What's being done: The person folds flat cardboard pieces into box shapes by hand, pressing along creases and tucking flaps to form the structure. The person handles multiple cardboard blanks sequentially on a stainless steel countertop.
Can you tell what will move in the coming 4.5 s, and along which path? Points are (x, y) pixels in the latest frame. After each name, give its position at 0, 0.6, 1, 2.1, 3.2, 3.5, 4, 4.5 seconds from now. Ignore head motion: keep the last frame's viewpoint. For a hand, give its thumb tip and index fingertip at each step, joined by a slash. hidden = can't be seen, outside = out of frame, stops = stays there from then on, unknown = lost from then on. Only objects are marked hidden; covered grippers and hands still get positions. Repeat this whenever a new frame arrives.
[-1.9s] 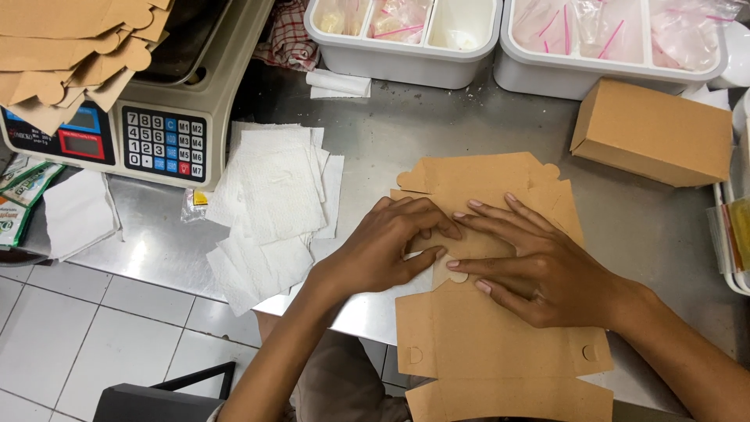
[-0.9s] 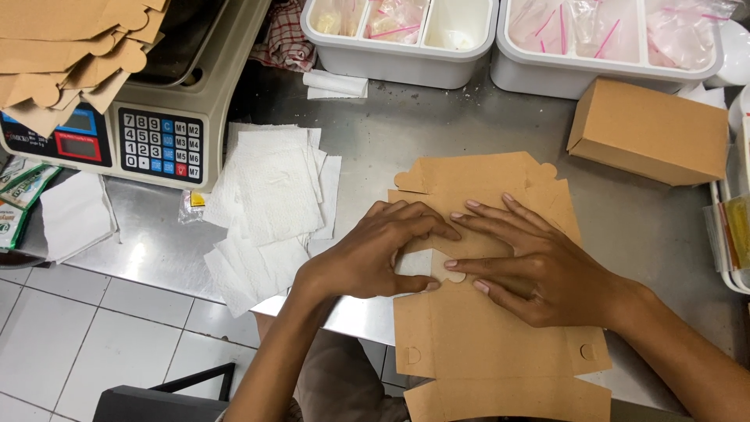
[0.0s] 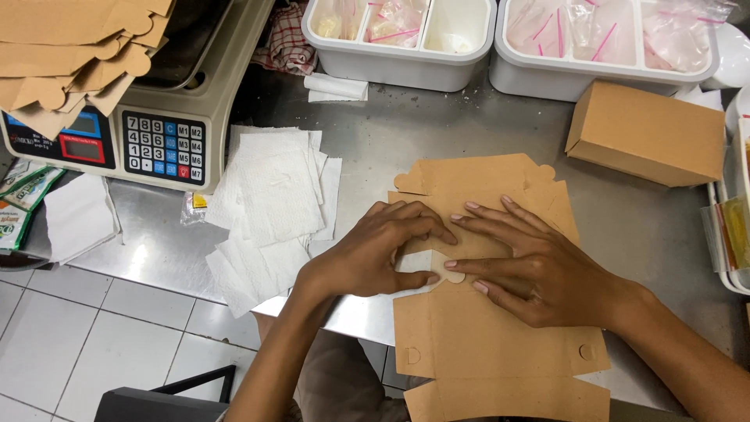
flat brown cardboard box blank: (496, 293) (495, 293) (519, 287) (448, 226) (428, 234) stops
left hand: (436, 280)/(452, 248) (420, 280)/(448, 261) (403, 251)/(411, 241) (374, 232)/(371, 214) (456, 300)/(464, 258) (459, 294)/(459, 248) stops
right hand: (481, 283)/(444, 270) (556, 257)/(521, 252) (617, 231)/(601, 231) (524, 230)/(529, 247) (468, 310)/(451, 221) (469, 316)/(452, 219) (469, 287)/(458, 212) (482, 251)/(466, 205)

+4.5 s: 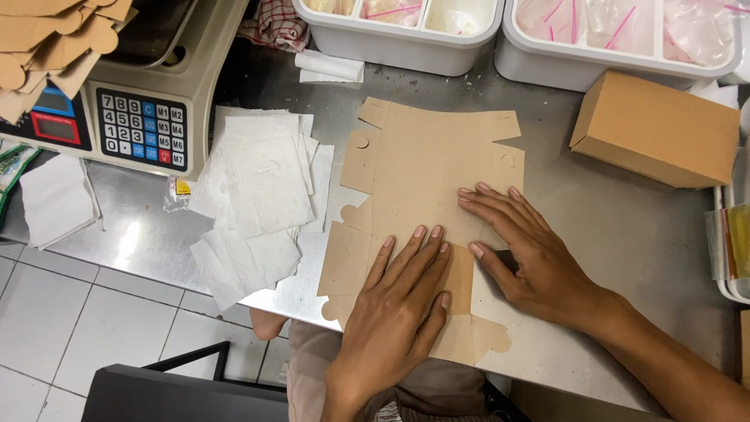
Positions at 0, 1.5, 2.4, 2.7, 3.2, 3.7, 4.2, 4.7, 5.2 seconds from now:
flat brown cardboard box blank: (425, 230) (426, 231) (426, 232) (426, 231) (425, 232) (425, 232) (423, 233) (426, 231) (406, 246)
left hand: (447, 294)/(452, 247) (449, 295)/(451, 246) (451, 296)/(452, 246) (449, 297)/(452, 246) (448, 297)/(453, 248) (449, 297)/(452, 248) (440, 300)/(454, 274) (322, 313)/(297, 268) (343, 318)/(328, 277)
right hand: (474, 249)/(460, 201) (466, 262)/(458, 203) (456, 313)/(454, 206) (456, 314)/(452, 208) (469, 258)/(454, 209) (461, 281)/(453, 213) (458, 313)/(449, 215) (463, 281)/(447, 213) (459, 277)/(437, 236)

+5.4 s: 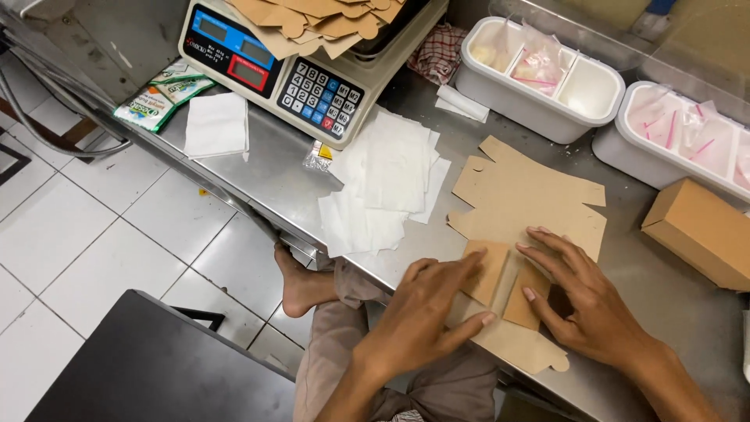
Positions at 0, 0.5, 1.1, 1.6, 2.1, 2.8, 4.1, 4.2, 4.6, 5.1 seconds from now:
left hand: (490, 316)/(483, 254) (480, 242)/(487, 235) (474, 263)/(485, 239) (464, 287)/(481, 250) (461, 287)/(482, 249) (470, 258)/(478, 237) (466, 282)/(487, 248) (464, 284)/(489, 248) (466, 267)/(480, 240) (470, 254)/(471, 232)
right hand: (525, 291)/(518, 247) (507, 275)/(491, 258) (514, 266)/(498, 250) (511, 272)/(504, 256) (514, 270)/(504, 253) (512, 273)/(497, 252) stops

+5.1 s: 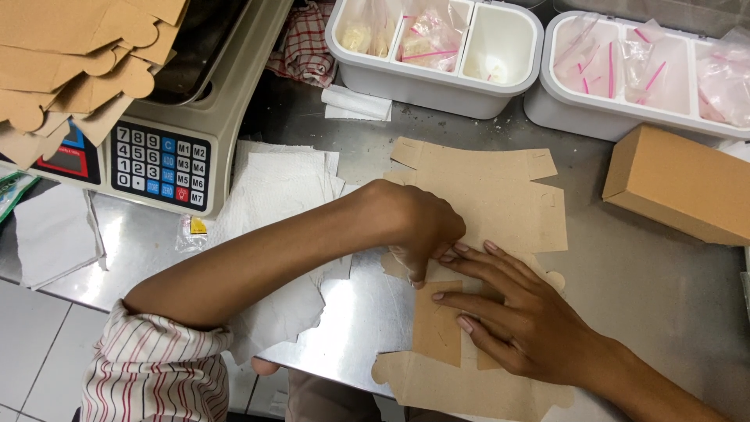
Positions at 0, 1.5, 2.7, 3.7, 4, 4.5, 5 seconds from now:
flat brown cardboard box blank: (471, 274) (498, 293) (496, 324) (480, 333) stops
left hand: (416, 291)/(412, 260) (425, 302)/(436, 283) (448, 308)/(473, 266) (436, 328)/(496, 272) (429, 333)/(484, 280) (428, 320)/(486, 279) (426, 323)/(488, 279)
right hand: (462, 319)/(437, 300) (604, 331)/(592, 332) (548, 274)/(564, 270) (525, 292)/(517, 254) (522, 256)/(526, 233) (519, 259)/(518, 217) (523, 303)/(515, 219)

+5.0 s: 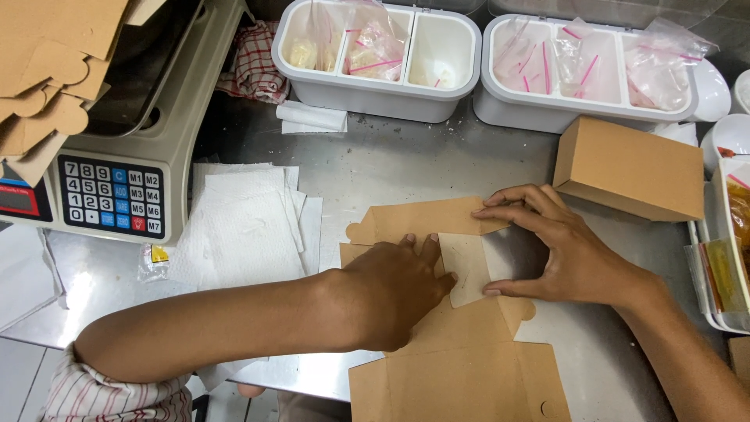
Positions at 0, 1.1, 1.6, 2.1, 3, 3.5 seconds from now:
left hand: (399, 326)/(455, 277) (402, 322)/(455, 277) (402, 323)/(455, 275) (371, 281)/(395, 252) (366, 271)/(380, 247) (404, 270)/(410, 213)
right hand: (488, 297)/(473, 217) (482, 265)/(476, 210) (491, 295)/(474, 212) (481, 236)/(479, 215) (468, 259)/(464, 238) (470, 256)/(468, 241)

